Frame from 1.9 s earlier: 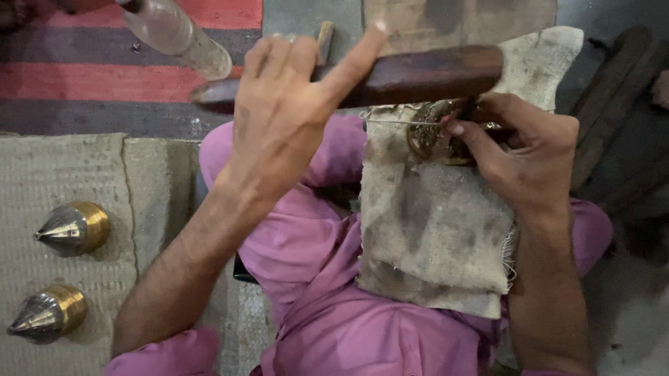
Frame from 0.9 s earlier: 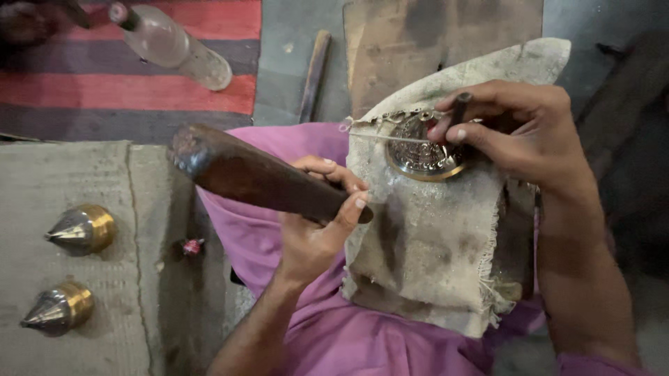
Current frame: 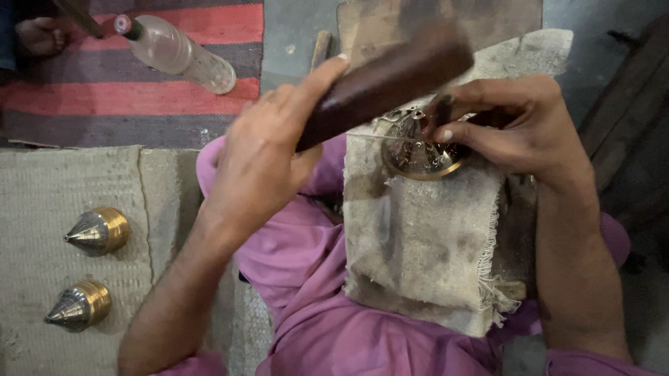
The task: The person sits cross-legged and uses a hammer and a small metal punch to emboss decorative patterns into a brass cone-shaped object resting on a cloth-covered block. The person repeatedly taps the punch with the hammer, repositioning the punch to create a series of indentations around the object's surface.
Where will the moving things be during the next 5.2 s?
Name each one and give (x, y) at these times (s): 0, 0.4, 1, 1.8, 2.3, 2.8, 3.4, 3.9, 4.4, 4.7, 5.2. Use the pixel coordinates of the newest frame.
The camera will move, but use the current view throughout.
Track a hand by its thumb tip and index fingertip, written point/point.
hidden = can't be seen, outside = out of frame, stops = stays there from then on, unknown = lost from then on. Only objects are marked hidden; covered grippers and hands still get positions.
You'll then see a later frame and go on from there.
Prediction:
dark wooden mallet: (350, 102) (341, 94) (342, 93) (323, 213) (323, 213) (323, 213) (292, 155) (296, 118) (280, 112) (307, 83) (303, 85)
small metal punch: (440, 117) (439, 118) (438, 113) (522, 47) (524, 48) (434, 128) (424, 134) (426, 133) (423, 134) (426, 132) (440, 123)
left hand: (314, 137)/(334, 62) (312, 104)/(335, 53) (295, 104)/(333, 45) (429, 182)/(389, 96) (425, 195)/(438, 86) (346, 204)/(335, 152) (313, 190)/(300, 158) (296, 145)/(299, 77) (289, 114)/(310, 61) (296, 110)/(307, 51) (285, 118)/(291, 54)
right hand: (445, 136)/(439, 108) (443, 135)/(443, 112) (445, 131)/(441, 104) (523, 42)/(523, 29) (525, 39)/(525, 31) (428, 143)/(424, 111) (415, 145)/(416, 117) (420, 141)/(421, 118) (419, 144)/(423, 120) (420, 141)/(424, 120) (433, 131)/(434, 114)

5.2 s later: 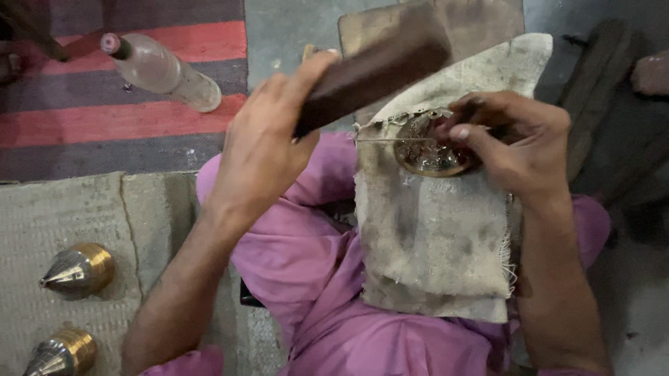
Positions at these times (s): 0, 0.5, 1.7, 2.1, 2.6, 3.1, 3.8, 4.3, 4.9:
dark wooden mallet: (350, 86) (363, 96) (365, 86) (349, 105) (371, 218) (334, 257) (334, 257) (349, 180) (380, 119)
small metal punch: (462, 117) (464, 123) (458, 127) (491, 106) (541, 86) (572, 81) (470, 126) (460, 128) (460, 127)
engraved brass cone: (431, 146) (431, 146) (431, 146) (431, 146) (431, 146) (450, 141) (434, 149) stops
left hand: (311, 123)/(327, 58) (326, 143)/(337, 73) (337, 87)/(381, 38) (315, 132)/(337, 79) (382, 223)/(369, 168) (475, 171)/(476, 96) (374, 208)/(364, 168) (354, 214)/(339, 181) (336, 138)/(369, 72)
right hand: (455, 126)/(455, 110) (455, 135)/(460, 112) (453, 135)/(456, 113) (484, 107)/(482, 98) (543, 82)/(543, 72) (574, 74)/(578, 61) (460, 135)/(462, 108) (451, 133)/(455, 116) (450, 134)/(455, 114)

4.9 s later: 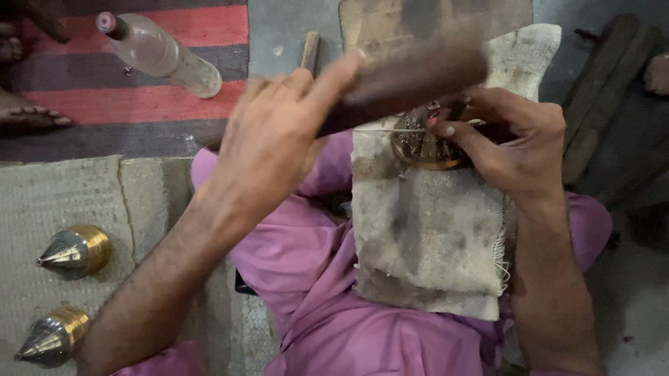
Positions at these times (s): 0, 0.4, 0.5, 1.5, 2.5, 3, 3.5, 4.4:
dark wooden mallet: (361, 98) (385, 65) (346, 86) (362, 92) (366, 72) (349, 76) (381, 84) (368, 79)
small metal punch: (453, 115) (453, 114) (454, 115) (464, 111) (461, 113) (464, 109) (467, 105) (462, 112)
left hand: (323, 121)/(354, 50) (313, 85)/(357, 46) (319, 87)/(356, 42) (322, 135)/(335, 66) (325, 82)/(377, 23) (315, 86)/(360, 33) (336, 130)/(361, 53) (338, 90)/(382, 29)
right hand: (443, 122)/(449, 101) (445, 125)/(449, 100) (447, 125)/(450, 103) (458, 120)/(459, 100) (455, 125)/(458, 102) (456, 117)/(458, 99) (460, 118)/(464, 91) (460, 120)/(460, 96)

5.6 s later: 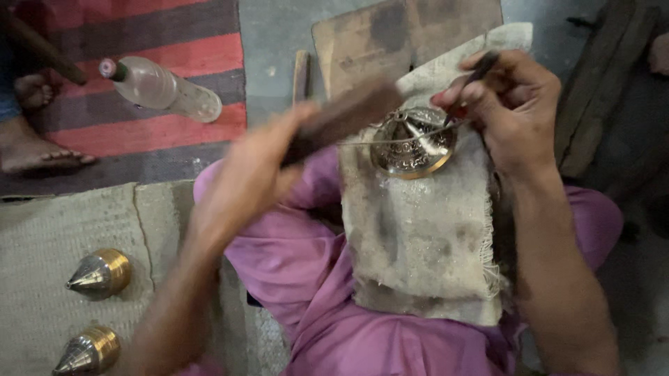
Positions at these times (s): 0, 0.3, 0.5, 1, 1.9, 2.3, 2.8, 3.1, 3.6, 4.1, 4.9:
dark wooden mallet: (324, 127) (337, 223) (333, 228) (333, 228) (333, 228) (333, 228) (312, 193) (299, 158) (289, 127) (314, 104) (309, 80)
small metal punch: (473, 84) (505, 63) (517, 60) (531, 55) (532, 59) (425, 119) (400, 129) (398, 126) (405, 127) (401, 125) (410, 124)
left hand: (295, 170)/(308, 111) (346, 233)/(337, 183) (422, 174)/(379, 108) (418, 186)/(425, 98) (425, 181)/(409, 97) (347, 199)/(333, 158) (322, 225)/(306, 196) (309, 190)/(289, 143) (292, 143)/(292, 80) (277, 123)/(299, 75) (313, 137)/(295, 71)
right hand: (466, 82)/(464, 74) (506, 59)/(506, 41) (514, 54)/(522, 37) (530, 47)/(538, 32) (525, 51)/(535, 43) (423, 131)/(419, 111) (394, 134)/(391, 112) (395, 132)/(392, 112) (404, 130)/(404, 116) (402, 128)/(394, 109) (410, 129)/(411, 111)

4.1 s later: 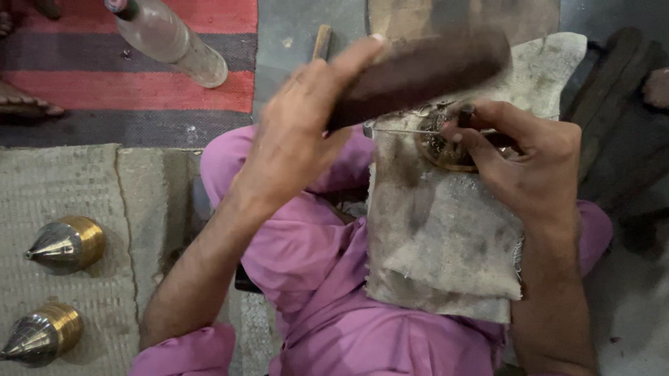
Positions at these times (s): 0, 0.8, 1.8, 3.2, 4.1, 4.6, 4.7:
dark wooden mallet: (392, 86) (404, 59) (359, 84) (433, 77) (482, 50) (447, 58) (455, 58)
small metal punch: (462, 121) (471, 122) (487, 117) (482, 119) (483, 115) (497, 110) (497, 109)
left hand: (326, 100)/(377, 52) (370, 122)/(379, 46) (383, 146)/(367, 80) (370, 74)/(444, 21) (363, 67)/(429, 19) (380, 114)/(384, 53) (377, 112)/(388, 51)
right hand: (460, 125)/(460, 104) (469, 127)/(476, 109) (481, 121)/(483, 109) (472, 126)/(478, 105) (476, 126)/(480, 101) (491, 114)/(494, 103) (490, 116)/(494, 103)

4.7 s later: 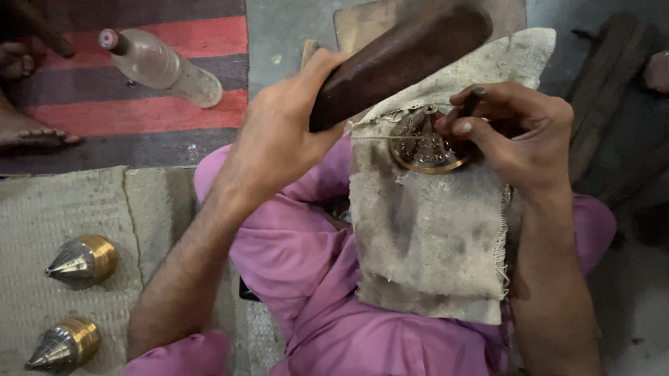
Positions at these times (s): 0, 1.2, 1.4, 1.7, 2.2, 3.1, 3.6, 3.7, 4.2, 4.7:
dark wooden mallet: (382, 69) (360, 89) (326, 150) (345, 243) outside outside outside outside outside (338, 360)
small metal punch: (465, 109) (517, 88) (574, 70) (543, 76) (520, 85) (518, 298) (514, 263) (513, 257) hidden hidden
engraved brass cone: (429, 141) (429, 141) (429, 141) (429, 141) (431, 130) (431, 216) (456, 262) (454, 254) (450, 262) (443, 267)
thin white string: (399, 138) (399, 138) (399, 138) (440, 135) (456, 132) (540, 235) (481, 248) (474, 228) (476, 212) (447, 210)
left hand: (342, 121)/(342, 64) (330, 141)/(326, 89) (326, 200)/(312, 149) (347, 237)/(347, 207) (452, 158)/(442, 101) (446, 256)/(436, 212) (451, 310)/(453, 279) (455, 300)/(461, 271) (448, 306)/(433, 260) (384, 271)/(378, 253)
right hand: (459, 116)/(460, 103) (512, 83)/(512, 77) (578, 62)/(573, 63) (543, 86)/(526, 88) (520, 82)/(510, 77) (505, 313)/(510, 284) (490, 274)/(502, 244) (489, 258)/(503, 223) (520, 198)/(525, 177) (477, 177)/(476, 160)

